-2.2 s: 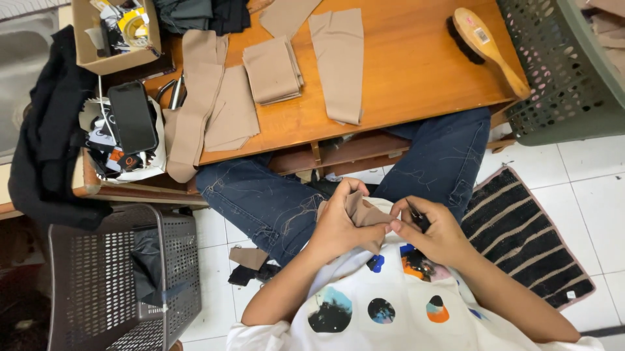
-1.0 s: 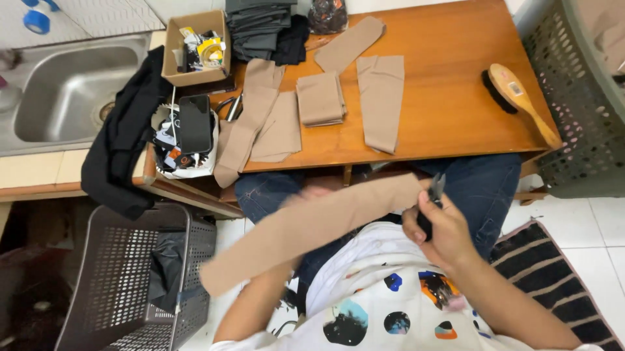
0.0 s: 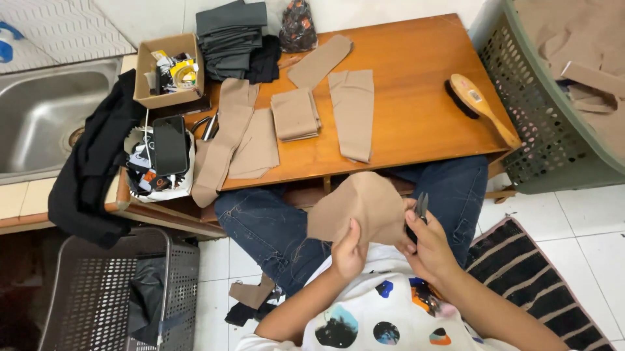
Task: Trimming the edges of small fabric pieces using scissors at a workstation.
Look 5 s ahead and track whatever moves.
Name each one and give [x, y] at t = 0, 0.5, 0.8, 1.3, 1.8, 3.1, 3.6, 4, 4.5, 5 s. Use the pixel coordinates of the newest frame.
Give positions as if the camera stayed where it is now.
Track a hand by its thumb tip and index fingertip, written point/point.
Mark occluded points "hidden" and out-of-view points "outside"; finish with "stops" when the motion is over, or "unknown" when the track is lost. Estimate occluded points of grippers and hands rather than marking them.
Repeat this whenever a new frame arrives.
tan fabric piece: [358, 209] [340, 206] [343, 214] [347, 221] [340, 218] [332, 216] [337, 224] [338, 227] stops
black thread snips: [417, 215] [450, 196] [425, 248] [438, 231] [422, 228] [403, 260] stops
left hand: [346, 220]/[354, 199] [354, 212]/[354, 202] [384, 222]/[384, 220] [388, 233]/[381, 222] [372, 242]/[377, 232] [385, 232]/[379, 216] [388, 238]/[383, 218] [389, 240]/[388, 220] [387, 237]/[389, 222] [389, 237]/[392, 225]
right hand: [406, 212]/[403, 206] [423, 189]/[425, 187] [432, 226]/[401, 248] [411, 231]/[411, 235] [399, 229]/[400, 233] [405, 240]/[395, 265] [402, 237]/[396, 265] stops

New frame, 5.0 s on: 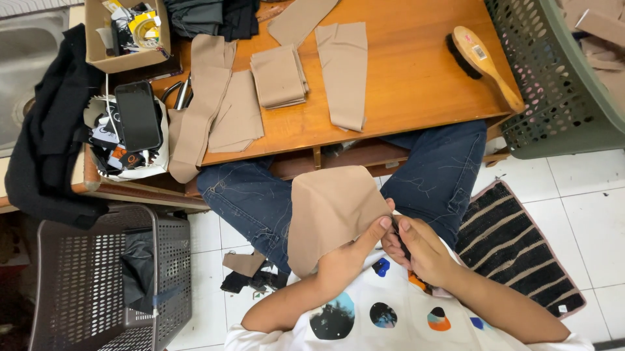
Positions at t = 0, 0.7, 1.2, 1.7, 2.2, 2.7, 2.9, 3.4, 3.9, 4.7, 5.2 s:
tan fabric piece: [334, 212] [339, 205] [334, 205] [332, 206] [334, 206] [336, 206] [344, 204] [350, 200] [354, 200] [355, 200] [350, 200]
left hand: [386, 223]/[389, 208] [377, 220]/[374, 213] [389, 224]/[360, 207] [390, 221]/[356, 212] [388, 225]/[361, 210] [394, 225]/[398, 241] [391, 225]/[378, 231] [390, 223]/[389, 229] [396, 227]/[401, 245] [396, 228]/[396, 231] [387, 218]/[391, 224]

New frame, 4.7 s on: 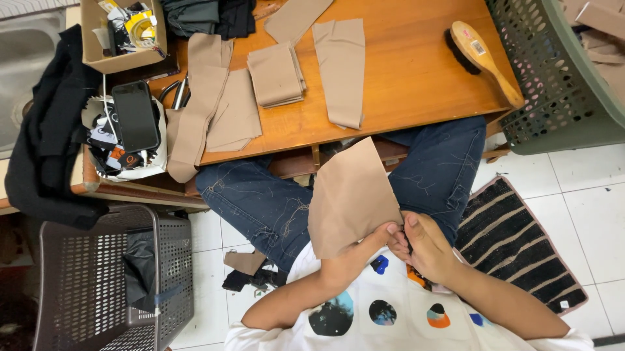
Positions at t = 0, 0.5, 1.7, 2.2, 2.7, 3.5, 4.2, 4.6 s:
left hand: [393, 226]/[394, 229] [384, 216]/[388, 222] [394, 222]/[396, 229] [397, 227]/[377, 217] [396, 225]/[390, 222] [396, 224]/[394, 213] [397, 225]/[398, 232] [401, 226]/[400, 236]

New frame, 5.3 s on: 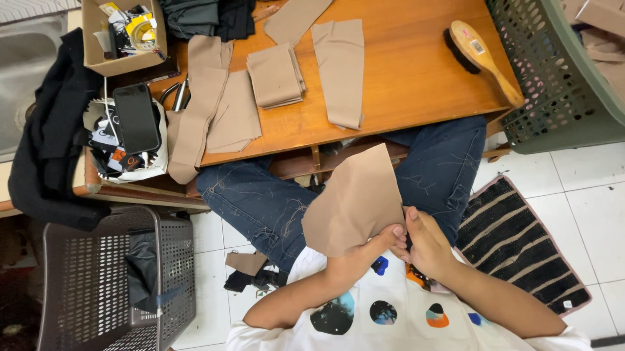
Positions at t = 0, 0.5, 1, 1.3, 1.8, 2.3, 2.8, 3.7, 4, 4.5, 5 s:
tan fabric piece: [355, 202] [356, 202] [357, 203] [351, 205] [352, 206] [351, 207] [354, 206] [351, 207] [355, 206] [364, 204] [368, 205]
left hand: [402, 230]/[401, 233] [401, 227]/[403, 236] [404, 233]/[407, 230] [405, 234]/[405, 223] [404, 231]/[404, 215] [405, 230]/[407, 222] [407, 236]/[411, 231] [409, 238]/[411, 241] [409, 237]/[409, 236] [409, 233]/[414, 216] [411, 235]/[416, 226]

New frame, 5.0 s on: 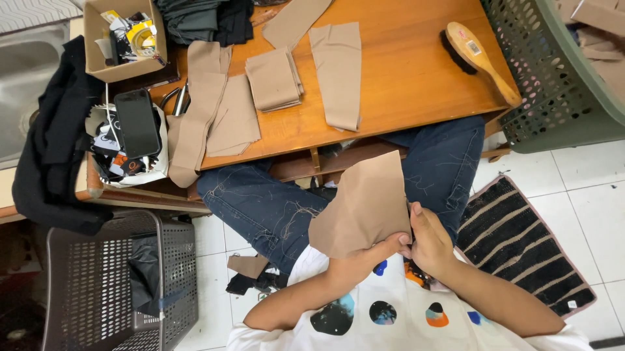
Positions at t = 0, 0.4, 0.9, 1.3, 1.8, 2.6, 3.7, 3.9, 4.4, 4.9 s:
left hand: [407, 235]/[412, 226] [405, 235]/[407, 213] [412, 237]/[397, 214] [416, 243]/[401, 214] [411, 238]/[400, 212] [416, 236]/[404, 207] [422, 237]/[405, 203] [435, 239]/[416, 219] [409, 237]/[406, 209] [426, 240]/[412, 205]
right hand: [417, 204]/[407, 247] [415, 204]/[408, 247] [416, 208]/[408, 242] [417, 205]/[406, 240] [424, 203]/[407, 240] [428, 202]/[409, 239] [425, 204]/[411, 237] [424, 203]/[411, 234] [424, 195]/[412, 239] [428, 197]/[404, 236]

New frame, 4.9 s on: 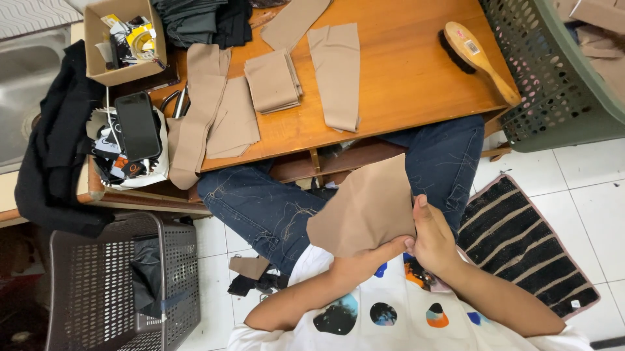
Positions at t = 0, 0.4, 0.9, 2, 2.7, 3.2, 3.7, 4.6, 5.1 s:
black thread snips: [416, 224] [414, 224] [418, 224] [420, 225] [426, 206] [458, 188] [422, 218] stops
left hand: [424, 240]/[410, 206] [422, 240]/[407, 202] [422, 242]/[410, 209] [419, 242]/[411, 212] [420, 249]/[413, 213] [410, 242]/[402, 209] [414, 239]/[422, 243] [426, 241]/[416, 218] [427, 239]/[417, 217]
right hand: [426, 197]/[403, 236] [426, 196]/[401, 236] [425, 198]/[403, 223] [425, 201]/[406, 220] [446, 188]/[407, 205] [451, 173]/[425, 166] [427, 195]/[389, 199] [419, 213]/[411, 199] [422, 207]/[402, 204]

